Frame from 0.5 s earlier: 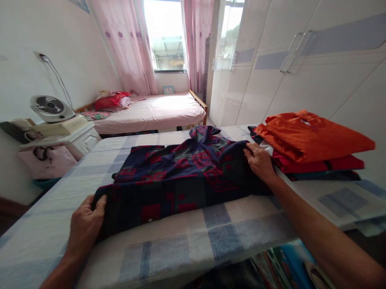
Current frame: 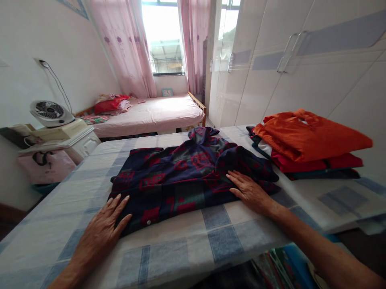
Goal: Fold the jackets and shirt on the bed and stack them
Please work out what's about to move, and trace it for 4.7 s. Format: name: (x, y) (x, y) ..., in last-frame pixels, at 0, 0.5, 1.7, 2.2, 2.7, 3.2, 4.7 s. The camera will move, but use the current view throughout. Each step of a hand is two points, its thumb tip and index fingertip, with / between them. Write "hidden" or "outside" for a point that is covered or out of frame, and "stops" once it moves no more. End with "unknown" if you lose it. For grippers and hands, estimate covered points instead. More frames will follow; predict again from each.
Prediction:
navy, red and green patterned shirt: (187, 183) (197, 174) (198, 180) (199, 179) (192, 177) (193, 177) (190, 179)
left hand: (129, 215)/(130, 197) (170, 179)/(172, 173) (185, 164)/(181, 157) (199, 153)/(200, 154) (135, 197)/(128, 189) (150, 182)/(149, 181) unknown
right hand: (229, 190)/(224, 177) (243, 188)/(239, 191) (243, 189)/(239, 191) (243, 188)/(239, 191) (243, 189)/(239, 192) (253, 180)/(248, 178) (258, 181)/(253, 181)

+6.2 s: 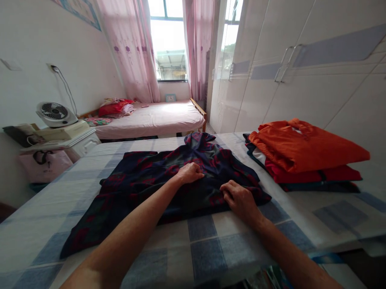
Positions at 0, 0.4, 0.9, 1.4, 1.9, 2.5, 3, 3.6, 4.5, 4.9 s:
left hand: (203, 175)/(198, 177) (201, 166)/(196, 170) (122, 183)/(121, 183) unknown
right hand: (225, 191)/(221, 193) (225, 191)/(220, 192) (223, 192)/(220, 192) (223, 191)/(221, 192) (223, 191)/(221, 191) (223, 191)/(221, 192) (224, 192)/(221, 192) (223, 192)/(220, 192) (200, 197)/(196, 183) (223, 147)/(226, 148)

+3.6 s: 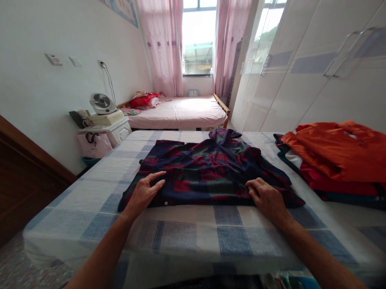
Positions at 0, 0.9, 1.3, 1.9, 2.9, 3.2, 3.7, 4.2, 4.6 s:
navy, red and green patterned shirt: (205, 172) (203, 173) (203, 178) (201, 173) (196, 171) (195, 167) (200, 180) stops
left hand: (164, 182)/(165, 174) (176, 182)/(179, 172) (157, 151)/(159, 149) (160, 144)/(161, 143) (161, 142)/(162, 142) (154, 134)/(155, 134) (148, 167)/(152, 168) (151, 152)/(151, 157) (150, 151)/(151, 154)
right hand: (250, 188)/(246, 187) (226, 188)/(222, 175) (252, 145)/(254, 146) (257, 144)/(257, 147) (230, 140)/(231, 140) (236, 129)/(235, 128) (253, 161)/(251, 160) (227, 153)/(224, 148) (211, 162)/(209, 157)

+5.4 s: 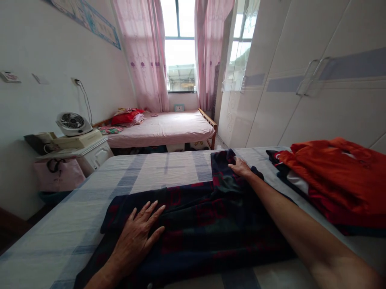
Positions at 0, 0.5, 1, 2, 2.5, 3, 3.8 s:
navy, red and green patterned shirt: (202, 225) (206, 227) (211, 230) (206, 219) (204, 224) (218, 219) (213, 226)
left hand: (163, 228)/(166, 207) (162, 225)/(165, 207) (195, 238)/(205, 213) (174, 184)/(174, 187) (183, 187)/(186, 182) (228, 236)/(234, 240) (165, 202)/(163, 203)
right hand: (230, 164)/(234, 159) (237, 156)/(230, 155) (264, 223)/(246, 220) (257, 165)/(255, 161) (248, 170)/(246, 174) (248, 170)/(246, 174) (248, 186)/(248, 189)

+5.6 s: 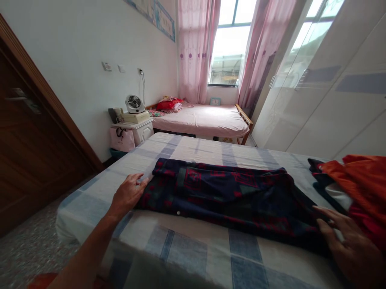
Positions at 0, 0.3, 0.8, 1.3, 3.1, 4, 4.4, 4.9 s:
navy, red and green patterned shirt: (223, 197) (224, 197) (224, 193) (238, 198) (281, 208) (284, 209) (273, 193) (245, 144)
left hand: (149, 179)/(147, 175) (148, 186)/(147, 188) (159, 168)/(160, 177) (181, 174)/(180, 171) (247, 185)/(244, 177) (249, 196)/(259, 180) (243, 153)/(251, 145) (213, 94)/(216, 92)
right hand: (316, 221)/(308, 205) (223, 182)/(217, 175) (185, 179)/(181, 174) (189, 181)/(183, 170) unknown

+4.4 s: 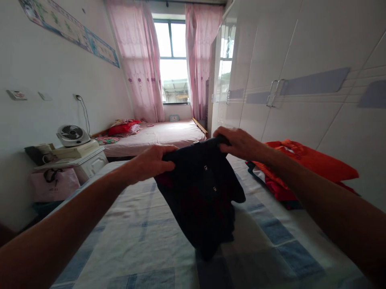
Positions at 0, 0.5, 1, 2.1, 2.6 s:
navy, red and green patterned shirt: (202, 193) (181, 159) (187, 210) (187, 215) (187, 215)
left hand: (177, 168)/(185, 158) (149, 122)/(153, 120) (149, 247)/(162, 248) (170, 204)/(168, 192) (169, 204)/(168, 192)
right hand: (220, 146)/(214, 140) (203, 121)/(201, 117) (225, 232)/(217, 238) (199, 198)/(197, 186) (199, 198)/(198, 186)

